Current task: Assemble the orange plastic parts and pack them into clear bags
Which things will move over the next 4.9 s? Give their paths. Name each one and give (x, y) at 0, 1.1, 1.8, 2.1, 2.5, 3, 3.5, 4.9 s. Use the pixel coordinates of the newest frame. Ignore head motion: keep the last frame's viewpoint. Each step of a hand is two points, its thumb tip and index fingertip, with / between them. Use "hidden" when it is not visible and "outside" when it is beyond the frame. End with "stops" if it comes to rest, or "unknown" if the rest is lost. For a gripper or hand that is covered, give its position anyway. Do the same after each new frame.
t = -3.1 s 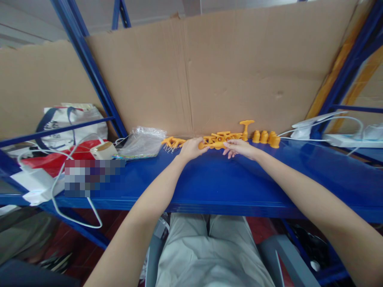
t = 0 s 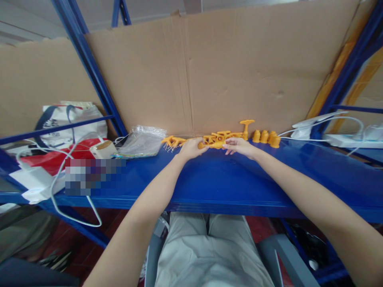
orange T-handle corkscrew: (204, 145) (212, 125) (207, 134) stops
orange plastic sleeve: (219, 144) (226, 127) (218, 135) (218, 136) hidden hidden hidden hidden
orange T-handle corkscrew: hidden hidden hidden hidden hidden (182, 140) (185, 144) (199, 153)
orange plastic sleeve: (276, 142) (276, 142) (276, 142) (276, 142) (275, 141) (275, 141) (266, 148) (229, 151)
left hand: (208, 147)/(204, 145) (185, 146)/(185, 141) (181, 149)/(181, 145) (179, 149)/(179, 145) (178, 146)/(179, 143) (181, 140)/(181, 138) (188, 135)/(187, 136) (199, 155)/(197, 156)
right hand: (220, 146)/(220, 145) (221, 131)/(222, 125) (215, 138)/(212, 137) (214, 141)/(210, 135) (246, 126)/(243, 121) (270, 142)/(271, 137) (262, 146)/(265, 146) (231, 153)/(229, 151)

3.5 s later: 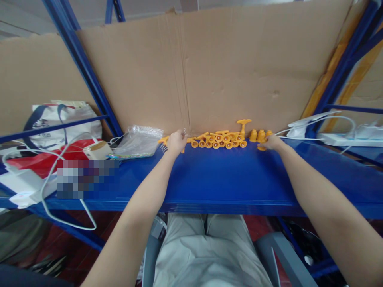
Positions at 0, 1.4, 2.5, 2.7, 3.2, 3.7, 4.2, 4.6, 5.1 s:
orange T-handle corkscrew: (183, 144) (196, 153) (201, 148) stops
orange plastic sleeve: (263, 147) (226, 150) (219, 146) stops
left hand: (185, 135)/(184, 136) (197, 154)/(194, 156) (205, 150)/(201, 148) (205, 150)/(201, 148) (205, 150)/(201, 147) (206, 148)/(202, 147) stops
right hand: (258, 145)/(261, 146) (228, 152)/(226, 150) (219, 148)/(217, 143) (220, 146)/(217, 140) (217, 146)/(221, 143) (217, 145)/(222, 143) (217, 142)/(221, 145) (219, 149)/(219, 142) (219, 146)/(220, 142)

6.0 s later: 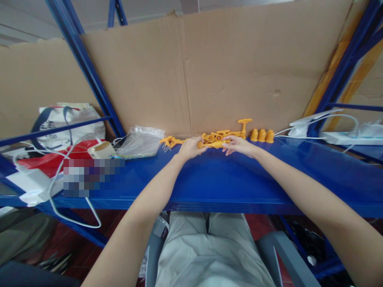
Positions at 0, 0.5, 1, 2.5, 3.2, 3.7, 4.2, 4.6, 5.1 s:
orange T-handle corkscrew: (203, 146) (203, 145) (203, 145) (198, 137) (200, 136) (203, 135) (201, 135) (198, 137) (198, 137)
orange plastic sleeve: (218, 144) (219, 144) (219, 144) (207, 139) (208, 139) (209, 139) hidden hidden hidden
left hand: (207, 147)/(203, 144) (206, 146)/(203, 144) (206, 146)/(204, 141) (181, 141)/(184, 141) (182, 141)/(186, 140) (184, 136)/(187, 133) (187, 136)/(187, 133) (189, 137)/(187, 143) (192, 137)/(190, 149)
right hand: (219, 145)/(220, 142) (219, 147)/(222, 142) (219, 145)/(223, 142) (206, 140)/(203, 134) (208, 140)/(205, 136) (209, 135)/(209, 135) (204, 138)/(206, 133) (198, 141)/(197, 141) (200, 142)/(200, 143)

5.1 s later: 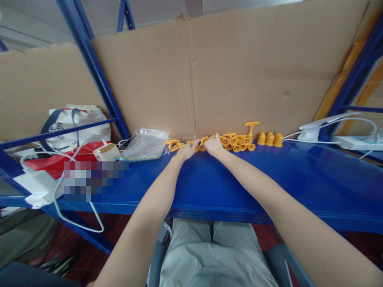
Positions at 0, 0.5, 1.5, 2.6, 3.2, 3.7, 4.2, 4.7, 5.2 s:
orange T-handle corkscrew: (194, 147) (194, 148) (196, 150) (196, 149) (196, 149) (196, 148) (200, 148) (201, 149) (208, 149)
orange plastic sleeve: (278, 140) (278, 140) hidden (278, 142) (278, 141) (270, 148) (246, 138) (232, 146) (227, 148)
left hand: (197, 140)/(195, 152) (198, 142)/(195, 150) (199, 153)/(196, 154) (198, 153)/(194, 152) (198, 152)/(195, 152) (199, 149)/(196, 151) (203, 150)/(200, 149) (204, 151)/(203, 150) (209, 151)/(207, 150)
right hand: (205, 145)/(205, 145) (213, 138)/(212, 139) unknown

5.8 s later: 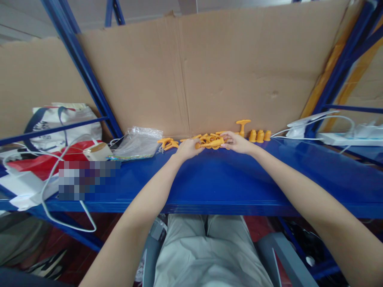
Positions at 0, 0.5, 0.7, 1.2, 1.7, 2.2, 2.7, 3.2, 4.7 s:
orange T-handle corkscrew: (200, 145) (200, 145) (201, 144) (202, 143) (202, 144) (202, 143) (203, 143) (203, 143) (213, 123)
orange plastic sleeve: (218, 143) (217, 143) (218, 142) (218, 143) (218, 144) (218, 142) (218, 142) (219, 142) (228, 126)
left hand: (203, 148)/(199, 147) (204, 147)/(200, 147) (204, 146)/(199, 146) (205, 145)/(199, 143) (205, 145)/(200, 143) (205, 144)/(199, 142) (204, 144)/(199, 141) (205, 144)/(200, 141) (181, 147)/(178, 139)
right hand: (219, 146)/(217, 138) (219, 142)/(218, 142) (220, 146)/(218, 139) (220, 136)/(221, 146) (218, 142)/(220, 147) (219, 136)/(222, 148) (218, 143)/(220, 142) (220, 133)/(222, 148) (220, 129)/(226, 125)

